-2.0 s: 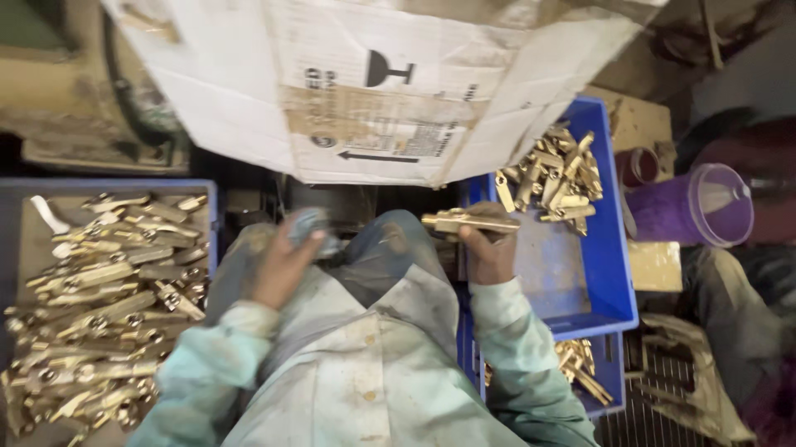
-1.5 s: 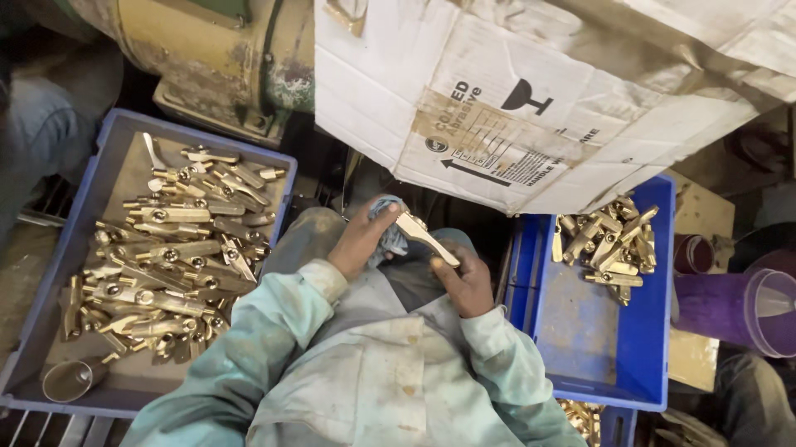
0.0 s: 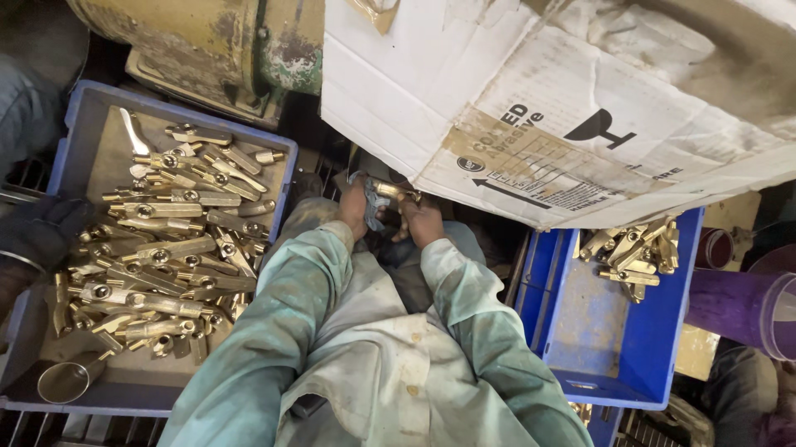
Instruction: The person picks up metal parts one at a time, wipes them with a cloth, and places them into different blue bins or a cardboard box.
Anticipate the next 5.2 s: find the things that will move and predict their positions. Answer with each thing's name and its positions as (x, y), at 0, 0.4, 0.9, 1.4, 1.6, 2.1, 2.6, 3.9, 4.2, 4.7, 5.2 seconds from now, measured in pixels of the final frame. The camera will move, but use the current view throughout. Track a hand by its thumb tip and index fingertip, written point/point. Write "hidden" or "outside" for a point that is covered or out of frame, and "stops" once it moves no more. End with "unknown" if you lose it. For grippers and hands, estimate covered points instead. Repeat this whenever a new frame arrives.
blue cloth rag: (372, 205) (370, 206) (378, 205) (393, 211) (394, 212) (407, 241) (409, 260) (379, 205) (375, 205) (372, 202) (388, 206)
brass lever handle: (393, 192) (389, 192) (397, 194) (412, 198) (416, 199) (452, 240) (455, 286) (402, 192) (394, 189) (392, 188) (408, 193)
left hand: (361, 174)/(377, 183) (355, 177)/(374, 187) (365, 175)/(380, 184) (382, 176)/(397, 187) (381, 175)/(400, 188) (401, 215)/(415, 213) (427, 263)/(434, 239) (372, 170)/(386, 181) (364, 171)/(378, 183) (360, 173)/(376, 183) (379, 172)/(393, 186)
right hand: (400, 198)/(401, 210) (398, 198)/(398, 207) (404, 200)/(404, 209) (419, 204)/(415, 218) (421, 205)/(416, 221) (470, 265)/(466, 248) (490, 285)/(474, 315) (409, 197)/(407, 210) (400, 195)/(401, 204) (399, 193)/(400, 204) (415, 198)/(413, 209)

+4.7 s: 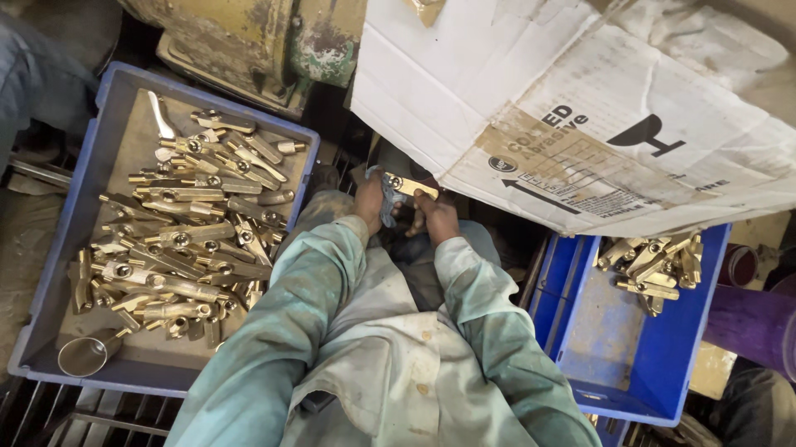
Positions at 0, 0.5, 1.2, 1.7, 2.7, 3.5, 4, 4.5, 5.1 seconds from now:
blue cloth rag: (389, 200) (404, 206) (409, 210) (451, 265) (164, 215) (282, 205) (389, 214) (425, 237) (410, 202)
brass lever handle: (410, 187) (427, 193) (434, 199) (507, 270) hidden hidden hidden hidden hidden
brass lever handle: hidden hidden hidden hidden hidden hidden (561, 282) (461, 255) (435, 196)
left hand: (378, 169)/(394, 181) (398, 170)/(411, 185) (396, 169)/(419, 187) (456, 264)/(462, 240) (184, 213)/(174, 202) (305, 221)/(295, 198) (402, 221)/(396, 198) (433, 222)/(443, 223) (403, 167)/(421, 185)
right hand: (418, 193)/(418, 204) (434, 199)/(431, 210) (439, 205)/(436, 219) (523, 287)/(527, 263) (575, 272)/(573, 262) (582, 242)/(582, 246) (550, 297)/(546, 290) (465, 281)/(467, 273) (446, 211)/(445, 225)

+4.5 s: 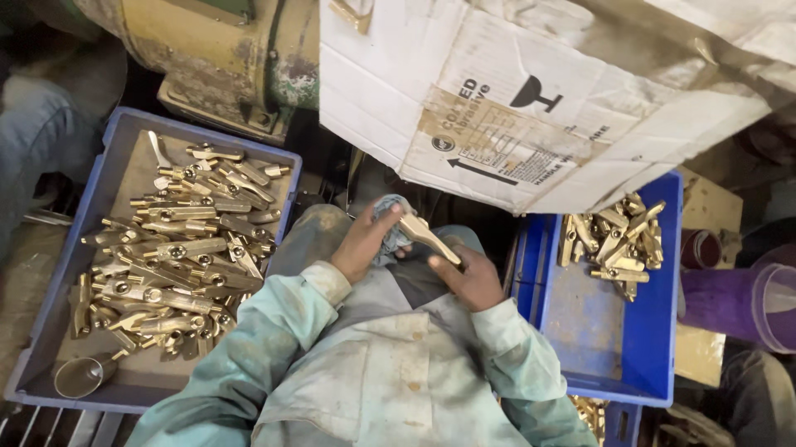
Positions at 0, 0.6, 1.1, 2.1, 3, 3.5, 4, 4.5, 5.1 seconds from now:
blue cloth rag: (393, 223) (388, 212) (381, 213) (377, 214) (396, 217) (399, 221) (388, 219) (386, 215) (377, 213)
brass lever handle: (427, 237) (408, 202) (397, 200) (393, 200) (415, 203) (439, 241) (418, 215) (408, 203) (395, 198)
left hand: (397, 207)/(408, 211) (378, 181)/(396, 196) (373, 184)/(385, 194) (365, 186)/(378, 193) (385, 182)/(406, 196) (402, 217)/(415, 203) (386, 188)/(402, 204) (377, 184)/(393, 196) (367, 184)/(379, 192)
right hand: (433, 261)/(436, 256) (417, 212)/(418, 225) (408, 207)/(405, 212) (403, 207)/(402, 208) (422, 207)/(421, 223) (475, 248)/(453, 255) (429, 228)/(426, 234) (413, 208)/(412, 221) (401, 205)/(400, 210)

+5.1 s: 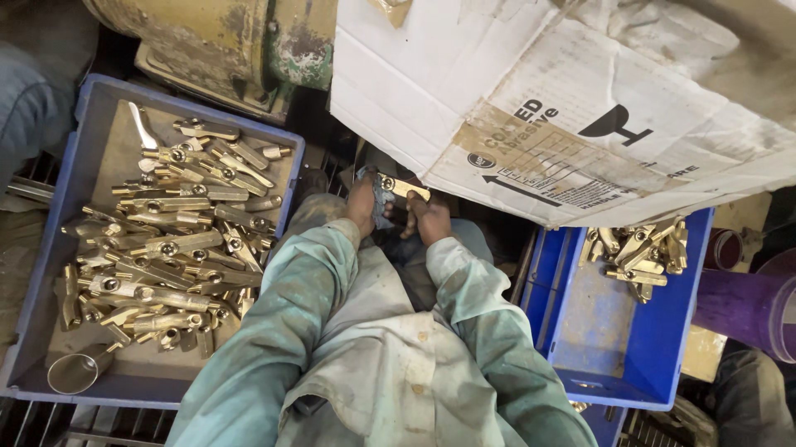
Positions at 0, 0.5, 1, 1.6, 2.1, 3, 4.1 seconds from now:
blue cloth rag: (382, 204) (379, 203) (389, 204) (397, 210) (406, 217) (294, 225) (335, 209)
brass lever handle: (403, 189) (398, 186) (410, 190) (421, 198) (436, 203) (329, 207) (277, 194)
left hand: (372, 171)/(386, 181) (365, 172)/(378, 181) (378, 173)/(390, 181) (385, 172)/(402, 188) (397, 179)/(417, 195) (286, 212)/(287, 197) (342, 221)/(341, 198)
right hand: (410, 199)/(408, 203) (405, 191)/(406, 204) (416, 199)/(416, 202) (426, 204)/(422, 220) (446, 224)/(445, 230) (483, 272)/(481, 247) (569, 233)/(575, 236)

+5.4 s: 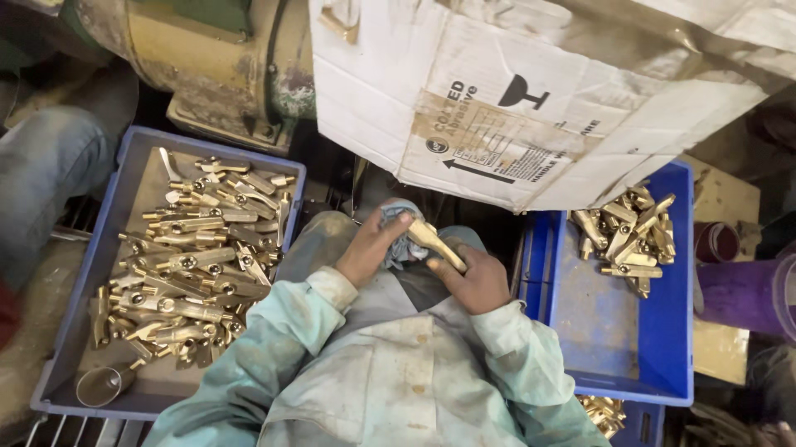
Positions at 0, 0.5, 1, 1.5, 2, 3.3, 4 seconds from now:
blue cloth rag: (402, 236) (389, 222) (388, 219) (381, 219) (377, 217) (397, 221) (395, 231)
brass lever handle: (434, 243) (414, 216) (406, 205) (395, 204) (391, 202) (414, 208) (438, 244)
left hand: (406, 216)/(414, 210) (384, 193)/(398, 203) (378, 187)/(392, 199) (368, 191)/(382, 197) (362, 191)/(376, 197) (381, 185)/(405, 200) (392, 222)/(405, 208)
right hand: (434, 265)/(444, 250) (424, 232)/(426, 243) (414, 213)/(414, 224) (403, 209)/(404, 221) (398, 207)/(400, 217) (420, 211)/(419, 224) (457, 269)/(459, 245)

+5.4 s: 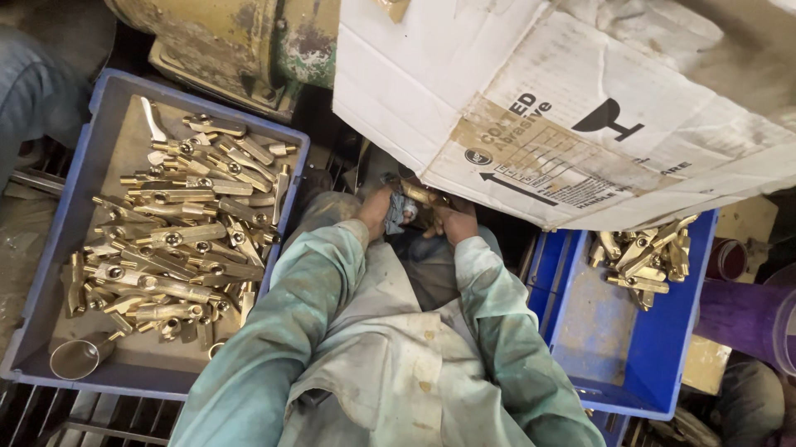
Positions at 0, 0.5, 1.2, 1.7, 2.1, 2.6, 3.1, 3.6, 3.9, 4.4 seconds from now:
blue cloth rag: (398, 210) (405, 218) (393, 211) (391, 204) (382, 204) (379, 202) (388, 201) (399, 208) (404, 209) (409, 260)
brass lever handle: (422, 195) (446, 234) (425, 206) (417, 195) (406, 190) (401, 187) (410, 188) (423, 197) (429, 198) (463, 265)
left hand: (395, 182)/(407, 190) (408, 206)/(414, 196) (391, 178)/(404, 193) (386, 171)/(398, 186) (373, 171)/(385, 177) (366, 171)/(381, 178) (378, 170)/(390, 179) (388, 172)/(405, 188) (393, 171)/(413, 190) (411, 263)/(417, 235)
right hand: (432, 202)/(431, 200) (477, 241)/(458, 240) (430, 217)/(430, 225) (422, 201)/(421, 212) (410, 196)/(410, 208) (406, 191)/(407, 202) (415, 196)/(415, 202) (428, 202)/(426, 217) (435, 205)/(433, 218) (482, 286)/(481, 261)

